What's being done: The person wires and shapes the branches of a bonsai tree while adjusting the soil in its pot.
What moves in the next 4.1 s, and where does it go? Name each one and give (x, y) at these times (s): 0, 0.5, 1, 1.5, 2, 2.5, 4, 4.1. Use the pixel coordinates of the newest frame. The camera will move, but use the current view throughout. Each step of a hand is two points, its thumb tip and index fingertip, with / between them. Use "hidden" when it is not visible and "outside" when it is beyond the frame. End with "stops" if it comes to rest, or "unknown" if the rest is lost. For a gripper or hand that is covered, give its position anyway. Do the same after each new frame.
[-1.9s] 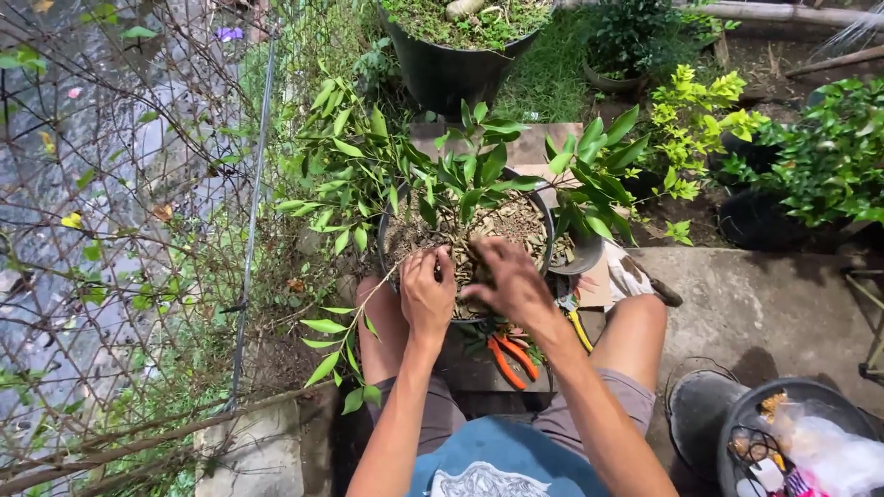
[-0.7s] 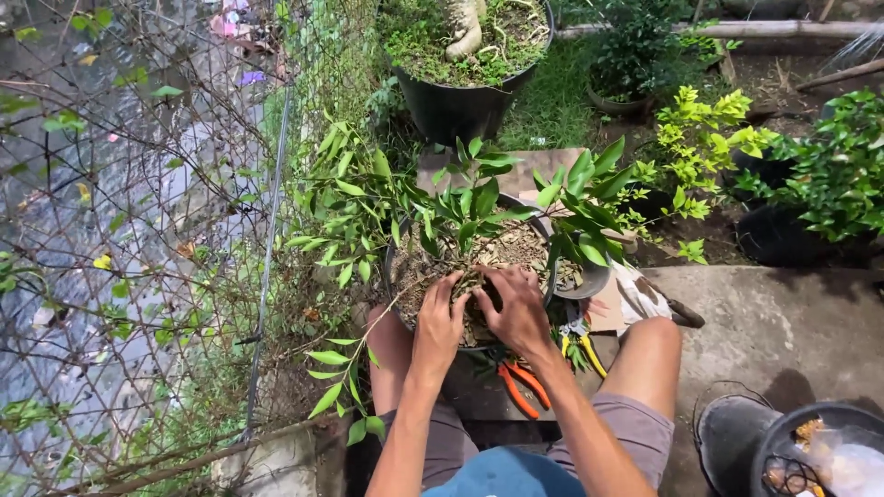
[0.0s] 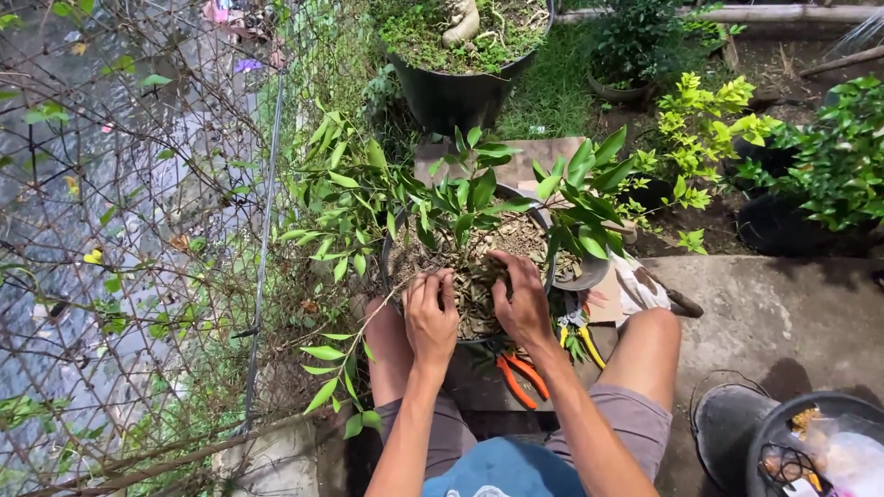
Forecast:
chunky brown potting mix: (474, 290) (472, 292) (474, 291) (472, 290) (479, 287) (480, 287) (452, 295) (464, 292)
left hand: (450, 278)/(451, 272) (459, 279)/(453, 267) (469, 283)/(458, 272) (456, 280)/(455, 266) (458, 281)/(453, 281) (449, 278)/(448, 276) (421, 284)/(425, 272) (444, 290)/(452, 275)
right hand: (499, 282)/(487, 253) (490, 288)/(468, 264) (485, 284)/(472, 264) (483, 283)/(469, 268) (507, 262)/(490, 244) (504, 253)/(487, 251) (471, 279)/(467, 264) (476, 274)/(471, 260)

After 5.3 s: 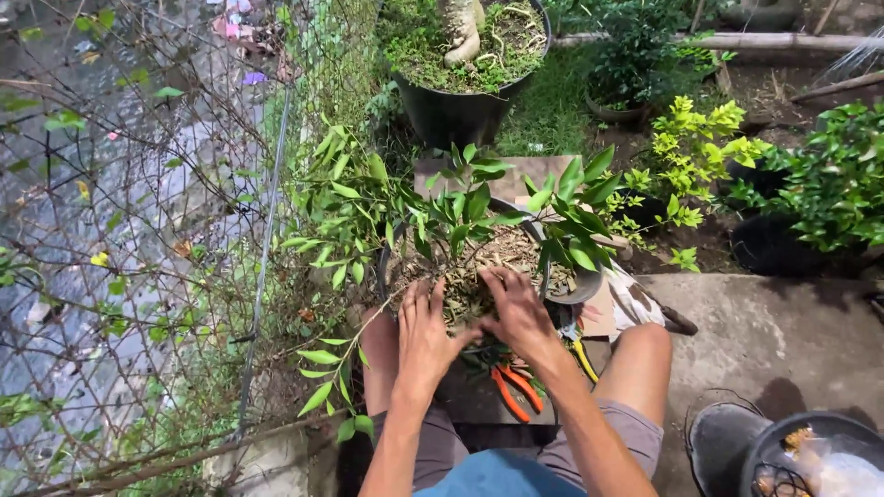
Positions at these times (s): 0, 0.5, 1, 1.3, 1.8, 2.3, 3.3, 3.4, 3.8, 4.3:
chunky brown potting mix: (461, 300) (459, 298) (468, 296) (468, 299) (458, 299) (463, 302) (476, 287) (475, 286) (473, 291) (475, 298)
left hand: (485, 333)/(442, 280) (458, 314)/(435, 286) (462, 294)/(452, 272) (450, 284)/(446, 273) (437, 286)/(441, 278) (449, 290)/(449, 279) (469, 293)/(465, 275) (468, 291)/(464, 272) (470, 289)/(462, 270) (465, 291)/(463, 280)
right hand: (482, 322)/(481, 270) (468, 300)/(478, 264) (476, 297)/(471, 270) (484, 283)/(475, 266) (464, 291)/(466, 283) (462, 289)/(473, 275) (474, 282)/(475, 272) (476, 280)/(477, 269) (481, 276)/(484, 266) (481, 276)/(485, 266)

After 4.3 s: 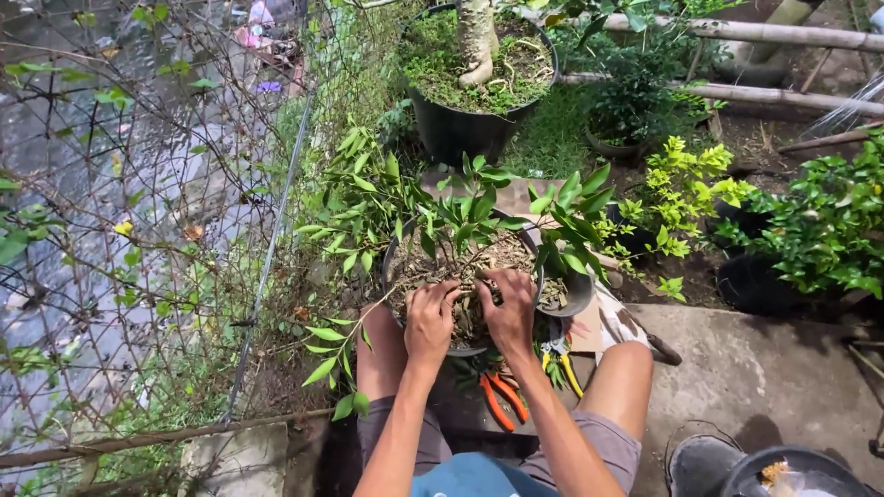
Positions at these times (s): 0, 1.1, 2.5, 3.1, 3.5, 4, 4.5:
left hand: (458, 295)/(457, 285) (471, 305)/(462, 284) (456, 295)/(455, 286) (457, 293)/(451, 287) (460, 297)/(450, 281) (454, 313)/(446, 276) (458, 299)/(454, 280)
right hand: (475, 283)/(479, 274) (490, 278)/(484, 272) (470, 289)/(469, 267) (468, 304)/(464, 274) (470, 291)/(463, 270) stops

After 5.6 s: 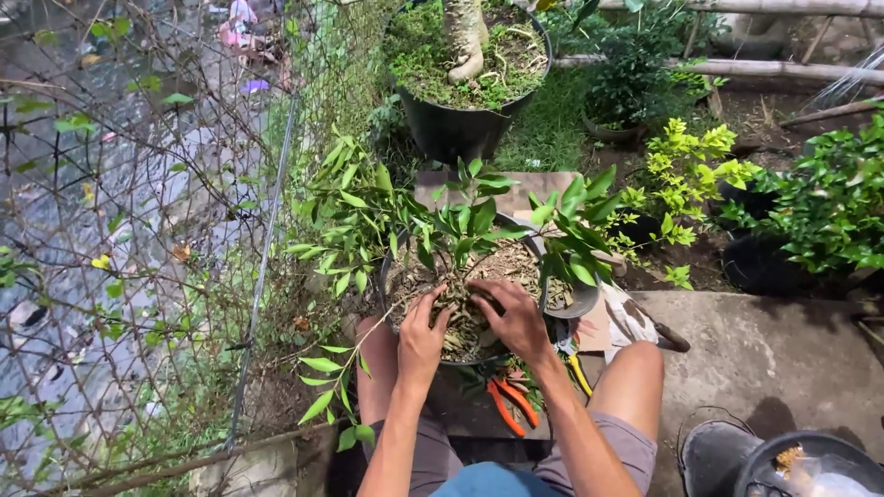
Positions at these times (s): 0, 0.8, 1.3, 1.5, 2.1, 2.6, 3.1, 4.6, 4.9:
left hand: (452, 309)/(443, 287) (472, 320)/(448, 285) (447, 303)/(437, 296) (454, 307)/(440, 299) (461, 324)/(446, 297) (464, 314)/(454, 293) (461, 311)/(451, 295) (473, 314)/(449, 286) (456, 302)/(450, 289)
right hand: (473, 299)/(469, 282) (471, 300)/(469, 284) (477, 294)/(479, 277) (465, 308)/(470, 289) (467, 298)/(472, 276) (478, 297)/(471, 281) (467, 304)/(464, 290) (485, 288)/(485, 275) (490, 284)/(487, 275)

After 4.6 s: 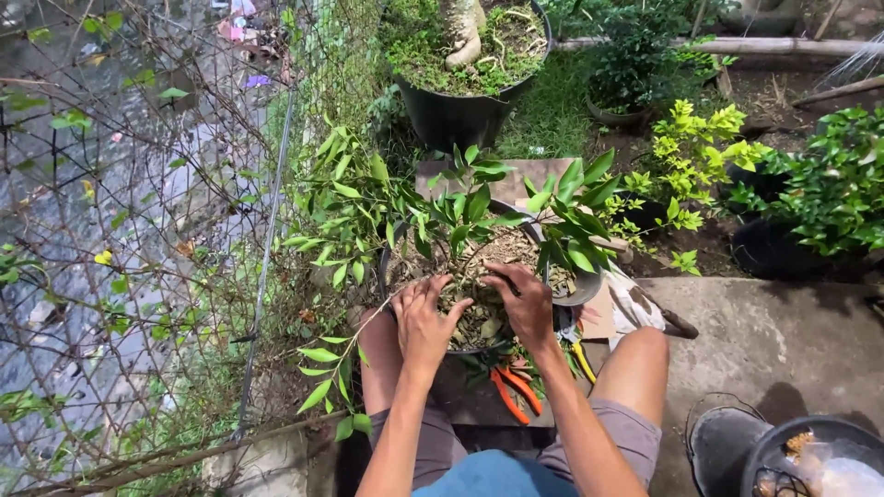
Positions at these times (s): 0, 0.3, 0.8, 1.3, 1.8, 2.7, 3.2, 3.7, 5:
left hand: (475, 303)/(450, 276) (457, 291)/(451, 279) (456, 290)/(451, 279) (456, 290)/(451, 280) (456, 290)/(451, 280) (457, 289)/(454, 280) (458, 288)/(453, 278) (451, 285)/(452, 280) (448, 285)/(444, 286)
right hand: (485, 277)/(486, 264) (490, 273)/(487, 263) (487, 277)/(485, 261) (483, 278)/(483, 267) (561, 262)/(558, 267) (589, 269)/(587, 268) (588, 271)/(591, 261) (506, 221)/(509, 230) (541, 267)/(535, 270)

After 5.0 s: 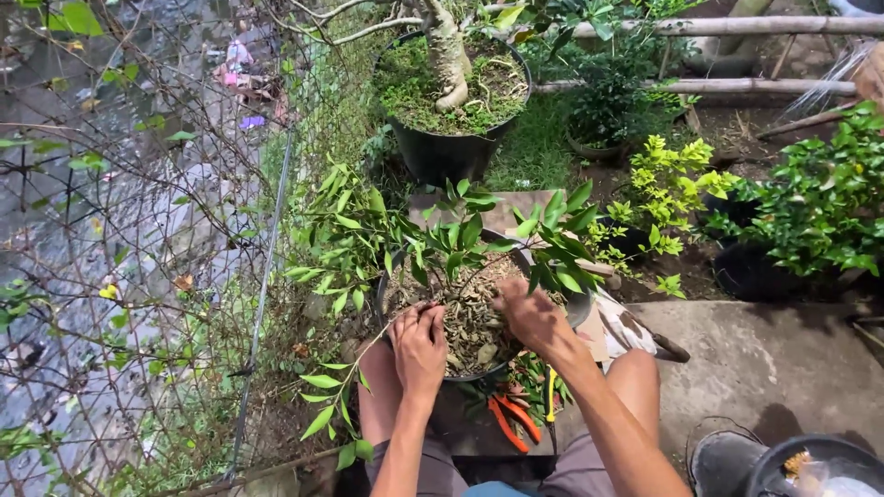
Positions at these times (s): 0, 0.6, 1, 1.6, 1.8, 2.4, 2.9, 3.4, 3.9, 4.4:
chunky brown potting mix: (471, 324) (453, 326) (447, 328) (445, 322) (451, 320) (460, 323) (455, 326) (465, 325) stops
left hand: (445, 313)/(442, 314) (438, 309)/(437, 313) (431, 307)/(423, 291) (450, 341)/(426, 307) (439, 323)/(417, 303) (453, 336)/(443, 315) (452, 348)/(434, 317) (459, 323)/(452, 294) (453, 313)/(455, 297) (455, 316)/(454, 308)
right hand: (534, 293)/(528, 296) (460, 336)/(451, 298) (465, 310)/(470, 290) (455, 326)/(456, 299) (463, 340)/(465, 294) (474, 311)/(468, 296) (459, 326)/(461, 296) (477, 310)/(467, 296) (471, 317)/(467, 298) (490, 306)/(476, 286)

